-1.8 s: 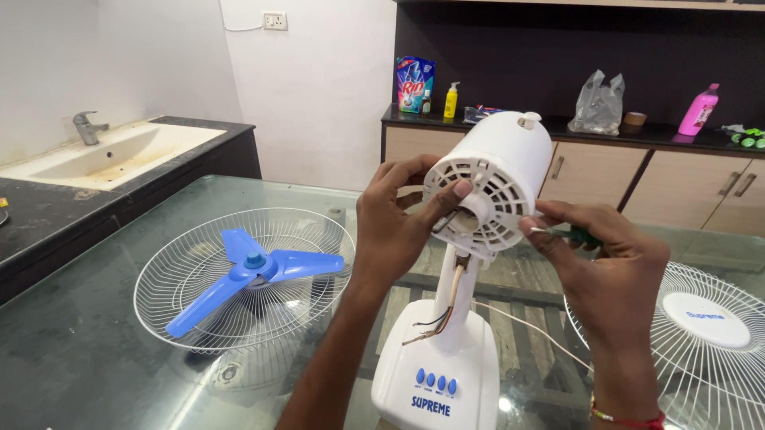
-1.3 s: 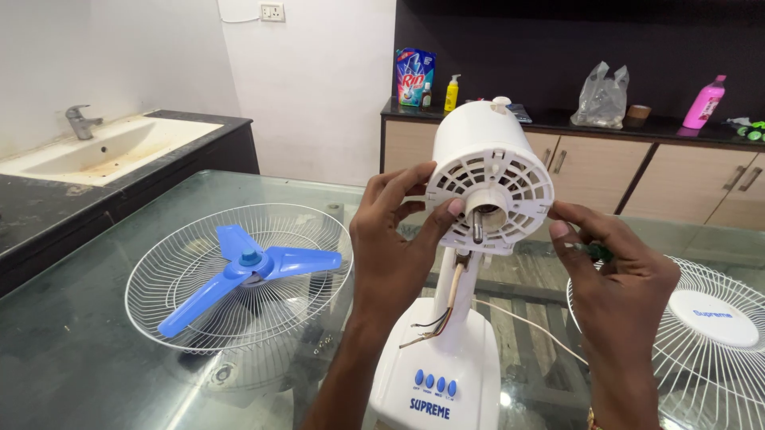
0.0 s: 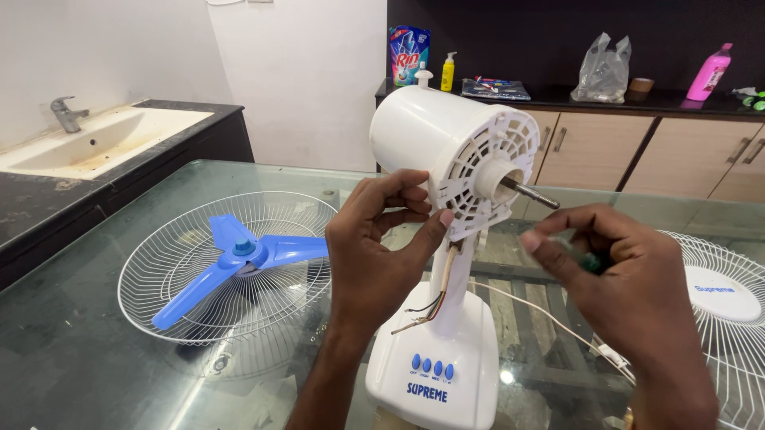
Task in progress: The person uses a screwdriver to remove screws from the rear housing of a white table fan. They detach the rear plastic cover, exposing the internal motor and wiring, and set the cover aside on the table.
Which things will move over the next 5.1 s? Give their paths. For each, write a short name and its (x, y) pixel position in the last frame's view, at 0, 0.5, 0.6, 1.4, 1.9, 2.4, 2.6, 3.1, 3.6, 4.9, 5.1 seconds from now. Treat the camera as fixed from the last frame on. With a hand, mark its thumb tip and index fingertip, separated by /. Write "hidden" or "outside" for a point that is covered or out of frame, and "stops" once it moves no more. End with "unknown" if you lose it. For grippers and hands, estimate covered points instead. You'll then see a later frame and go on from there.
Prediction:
green-handled screwdriver: (591, 263) (518, 263) (514, 263) (487, 238) (485, 235) (472, 236) (463, 237) (466, 234) (470, 270) stops
left hand: (448, 217)/(427, 175) (444, 216)/(420, 176) (444, 216)/(420, 176) (449, 214)/(427, 175) (448, 212)/(428, 176) (450, 212)/(428, 181) (449, 215)/(429, 185) (451, 217)/(430, 189) (457, 274)/(436, 255) (476, 296)/(466, 293) (482, 293)/(471, 294)
right hand: (528, 244)/(546, 238) (498, 272)/(491, 268) (495, 275)/(489, 270) (474, 242)/(476, 221) (477, 245)/(480, 215) (466, 246)/(469, 222) (459, 250)/(457, 224) (463, 248)/(459, 227) (454, 252)/(454, 235) (497, 230)/(517, 218) (491, 224)/(505, 193)

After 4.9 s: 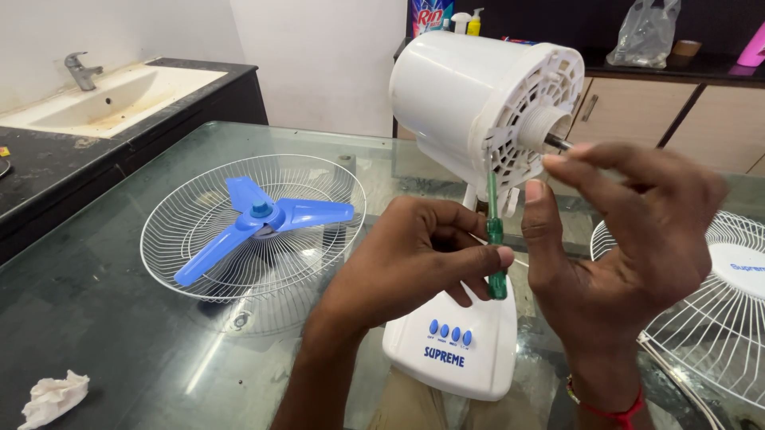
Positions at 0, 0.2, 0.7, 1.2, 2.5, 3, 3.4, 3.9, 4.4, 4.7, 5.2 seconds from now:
green-handled screwdriver: (495, 227) (499, 228) (473, 213) (458, 190) (451, 206) (459, 201) (457, 197) (453, 205) (455, 203) (454, 208) (455, 239)
white table fan body with motor head: (483, 137) (485, 138) (500, 130) (505, 127) (492, 122) (493, 119) (496, 122) (497, 120) stops
left hand: (507, 256)/(494, 255) (515, 253)/(499, 256) (484, 236)/(476, 244) (457, 201)/(458, 219) (466, 207)/(452, 198) (468, 204)/(465, 201) (462, 191)/(467, 195) (468, 207)/(456, 202) (471, 208)/(462, 202) (467, 211)/(459, 199) (459, 213)/(462, 189)
right hand: (535, 188)/(559, 175) (528, 182)/(547, 148) (526, 146)/(532, 134) (497, 153)/(517, 91) (482, 151)/(502, 86) (481, 153)/(496, 80) (491, 153)/(493, 85) (492, 152)/(493, 81) (490, 161)/(495, 83) (466, 152)/(495, 91) (459, 151)/(497, 91)

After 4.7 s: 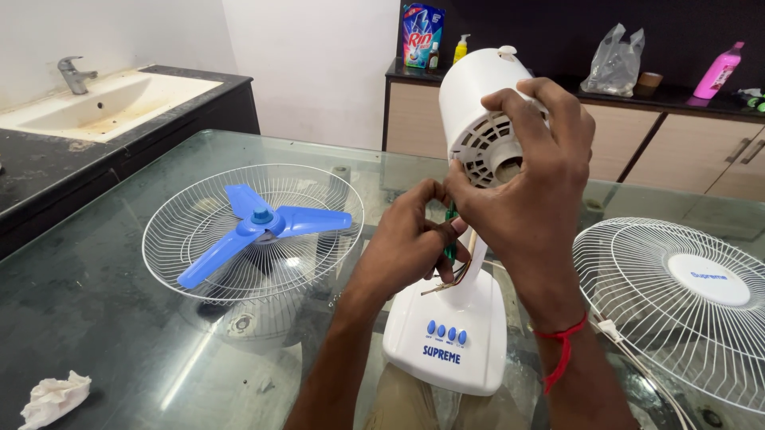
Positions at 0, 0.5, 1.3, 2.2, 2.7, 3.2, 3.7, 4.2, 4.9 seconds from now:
green-handled screwdriver: (451, 216) (451, 244) (447, 217) (395, 187) (435, 188) (468, 186) (456, 172) (452, 168) (459, 171)
white table fan body with motor head: (488, 136) (486, 133) (484, 131) (480, 134) (477, 148) (476, 150) (477, 146) stops
left hand: (463, 219)/(454, 208) (455, 220)/(457, 199) (450, 225)/(456, 200) (402, 194)/(405, 173) (419, 206)/(435, 180) (440, 219)/(468, 178) (446, 190)/(450, 163) (428, 182)/(447, 156) (436, 186)/(451, 156)
right hand: (463, 166)/(490, 113) (456, 164)/(492, 113) (457, 154)/(504, 113) (471, 160)/(516, 116) (524, 171)/(548, 105) (543, 175)/(561, 102) (543, 172)/(561, 109) stops

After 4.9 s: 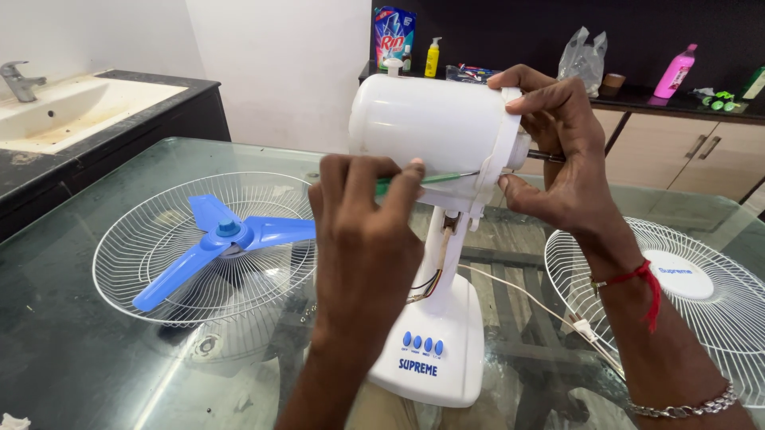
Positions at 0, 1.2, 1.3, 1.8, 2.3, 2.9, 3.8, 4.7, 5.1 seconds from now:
green-handled screwdriver: (424, 182) (442, 187) (444, 186) (426, 178) (429, 187) (419, 184) (407, 181) (452, 210) (487, 234)
left hand: (402, 198)/(415, 167) (417, 209)/(438, 174) (413, 228)/(429, 184) (403, 183)/(422, 165) (405, 196)/(423, 178) (405, 189)/(412, 174) (393, 187)/(400, 172) (442, 218)/(449, 198) (475, 242)/(484, 223)
right hand: (505, 182)/(522, 117) (507, 188)/(521, 121) (508, 188)/(522, 121) (506, 187)/(523, 121) (507, 187)/(521, 120) (508, 188)/(518, 122) (514, 179)/(519, 123) (552, 233)/(548, 226) (506, 257)/(510, 233)

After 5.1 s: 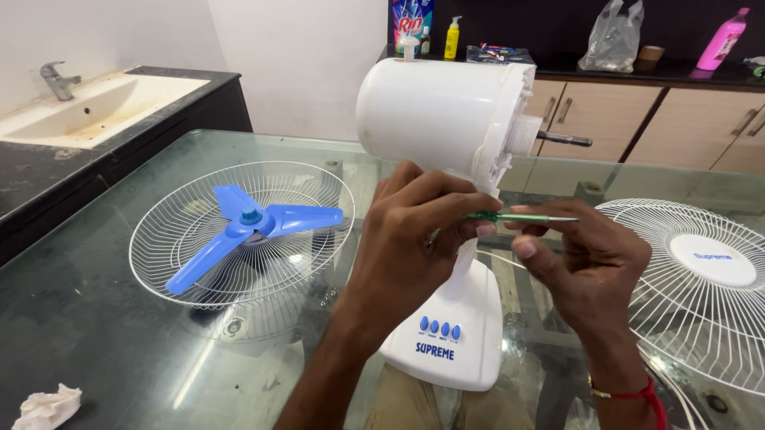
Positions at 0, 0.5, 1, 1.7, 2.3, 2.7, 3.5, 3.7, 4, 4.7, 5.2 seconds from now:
green-handled screwdriver: (500, 216) (516, 228) (509, 217) (521, 216) (528, 211) (530, 215) (500, 212) (530, 220) (506, 212) (517, 224) (490, 219)
left hand: (488, 225)/(497, 205) (472, 209)/(466, 192) (476, 203)/(474, 187) (477, 202)/(472, 187) (481, 202)/(473, 191) (479, 200)/(473, 191) (476, 200)/(465, 196) (480, 202)/(470, 196) stops
right hand: (520, 240)/(526, 216) (537, 212)/(527, 199) (509, 229)/(505, 208) (519, 218)/(523, 208) (519, 210)/(518, 200) (520, 213)/(519, 203) (499, 214)/(502, 206) (511, 215)/(510, 207) (516, 216)/(509, 204) (504, 216)/(509, 216) (494, 217)/(496, 204)

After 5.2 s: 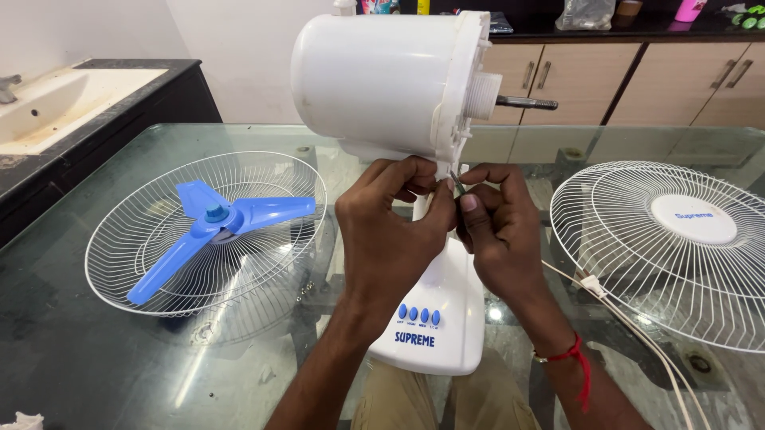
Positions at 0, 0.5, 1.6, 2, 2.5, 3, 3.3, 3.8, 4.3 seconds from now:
green-handled screwdriver: (461, 198) (465, 196) (467, 213) (500, 227) (453, 216) (453, 222) (437, 212) (422, 220) (393, 221)
white table fan body with motor head: (402, 107) (399, 108) (404, 110) (403, 112) (403, 112) (403, 112) (403, 112) (416, 112) (446, 110)
left hand: (445, 183)/(435, 171) (444, 179)/(435, 172) (443, 192)/(424, 176) (455, 205)/(434, 194) (450, 235)/(443, 225) (448, 250)/(435, 242) (450, 242)/(423, 223) (430, 253)/(406, 226) (391, 254)/(386, 227)
right hand: (465, 195)/(466, 182) (469, 199)/(465, 175) (465, 199)/(469, 173) (498, 193)/(499, 174) (461, 207)/(449, 192) (472, 195)/(498, 139) (463, 194)/(500, 113) (451, 171)/(486, 133) (444, 166)/(494, 130)

